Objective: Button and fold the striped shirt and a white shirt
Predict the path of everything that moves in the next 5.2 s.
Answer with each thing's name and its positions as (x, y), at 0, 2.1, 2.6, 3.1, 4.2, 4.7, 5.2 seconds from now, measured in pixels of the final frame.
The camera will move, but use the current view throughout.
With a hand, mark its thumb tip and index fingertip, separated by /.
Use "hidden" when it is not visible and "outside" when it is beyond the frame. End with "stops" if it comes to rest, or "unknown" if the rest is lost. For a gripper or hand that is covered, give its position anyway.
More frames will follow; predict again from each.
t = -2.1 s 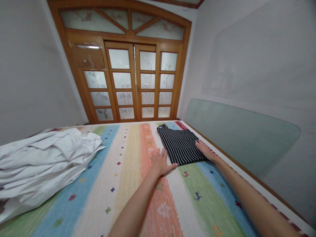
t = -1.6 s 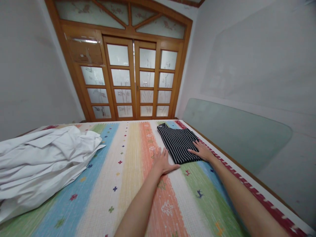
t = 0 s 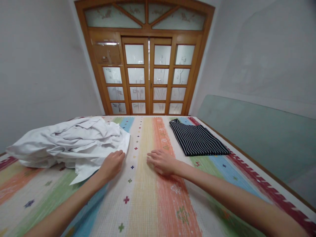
white button-up shirt: (99, 142) (151, 147) (156, 137) (157, 173) (152, 164) (153, 162) (155, 160)
left hand: (121, 159)/(123, 163) (157, 147)/(151, 148) (135, 129)/(133, 139) (132, 132)/(127, 133) (122, 144)/(119, 139) (113, 132)/(114, 134) (112, 126)/(111, 130)
right hand: (154, 168)/(148, 163) (173, 127)/(176, 132) (183, 116)/(182, 118) (184, 134)/(185, 132) (175, 140)/(178, 134) (187, 138)/(186, 137) (194, 136)/(197, 137)

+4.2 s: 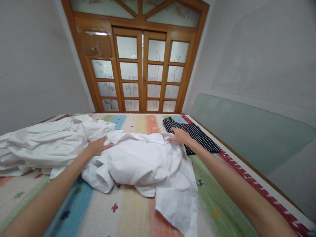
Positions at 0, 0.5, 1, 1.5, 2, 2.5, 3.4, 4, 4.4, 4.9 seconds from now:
white button-up shirt: (145, 165) (145, 163) (147, 160) (146, 164) (146, 164) (145, 166) (145, 165) (147, 162) (149, 168) (151, 167)
left hand: (111, 144)/(108, 139) (101, 132)/(102, 135) (99, 126)/(98, 130) (120, 137)/(123, 133) (121, 129)/(122, 132) (119, 133)/(118, 130) (118, 133)/(116, 134) (117, 131)/(117, 130) (116, 149)/(118, 147) (123, 153)/(124, 151)
right hand: (168, 140)/(171, 133) (180, 137)/(179, 136) (187, 135)/(190, 135) (162, 135)/(161, 134) (164, 132)/(165, 131) (165, 132)/(164, 130) (163, 139)/(161, 136) (169, 131)/(171, 130) (172, 143)/(169, 138) (172, 134)/(164, 127)

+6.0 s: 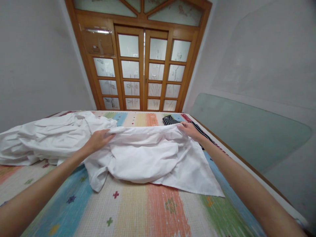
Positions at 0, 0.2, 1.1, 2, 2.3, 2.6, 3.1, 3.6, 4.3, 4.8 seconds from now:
white button-up shirt: (149, 157) (148, 158) (149, 162) (147, 158) (146, 158) (146, 156) (147, 149) (148, 144) (147, 144) (139, 141)
left hand: (115, 135)/(114, 135) (117, 136)/(112, 140) (132, 127)/(128, 122) (130, 130)/(127, 122) (119, 129)/(113, 124) (111, 131)/(110, 133) (106, 148)/(105, 143) (100, 155)/(97, 158) (104, 155)/(105, 154) (64, 145)/(65, 146)

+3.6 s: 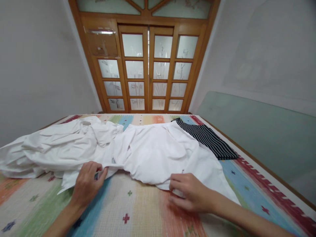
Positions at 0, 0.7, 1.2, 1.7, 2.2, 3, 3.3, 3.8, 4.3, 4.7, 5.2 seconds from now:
white button-up shirt: (159, 156) (158, 155) (150, 154) (151, 166) (151, 177) (158, 174) (156, 169) (158, 169) (160, 172) stops
left hand: (107, 169)/(103, 173) (111, 168)/(112, 166) (69, 159)/(69, 160) (61, 156)/(71, 156) (83, 161)/(88, 156) (160, 208)/(167, 199) (160, 194)/(164, 186) (156, 194)/(164, 189) (133, 149)/(134, 150) (121, 153)/(119, 154) (120, 134)/(119, 137)
right hand: (171, 196)/(169, 191) (189, 179)/(186, 182) (228, 157)/(225, 160) (253, 160)/(254, 177) (198, 177)/(197, 180) (153, 154)/(148, 152) (133, 142)/(130, 134) (149, 133)/(149, 127) (154, 137)/(155, 133) (153, 136)/(156, 131) (154, 135)/(155, 130)

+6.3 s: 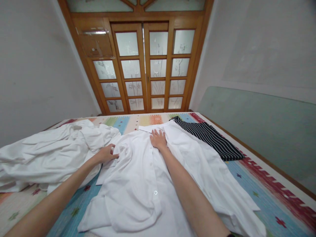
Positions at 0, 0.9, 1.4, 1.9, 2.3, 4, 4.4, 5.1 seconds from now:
left hand: (118, 155)/(117, 150) (121, 131)/(117, 132) (111, 132)/(108, 133) (113, 171)/(115, 164) (114, 161)/(116, 161) unknown

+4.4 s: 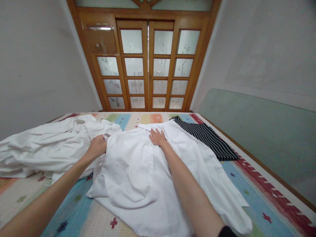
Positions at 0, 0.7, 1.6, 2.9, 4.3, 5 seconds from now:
white button-up shirt: (158, 171) (157, 170) (157, 169) (150, 172) (154, 182) (154, 184)
left hand: (114, 140)/(110, 146) (83, 131)/(79, 138) (89, 146)/(89, 136) (80, 192)/(82, 184) outside/(84, 220) outside

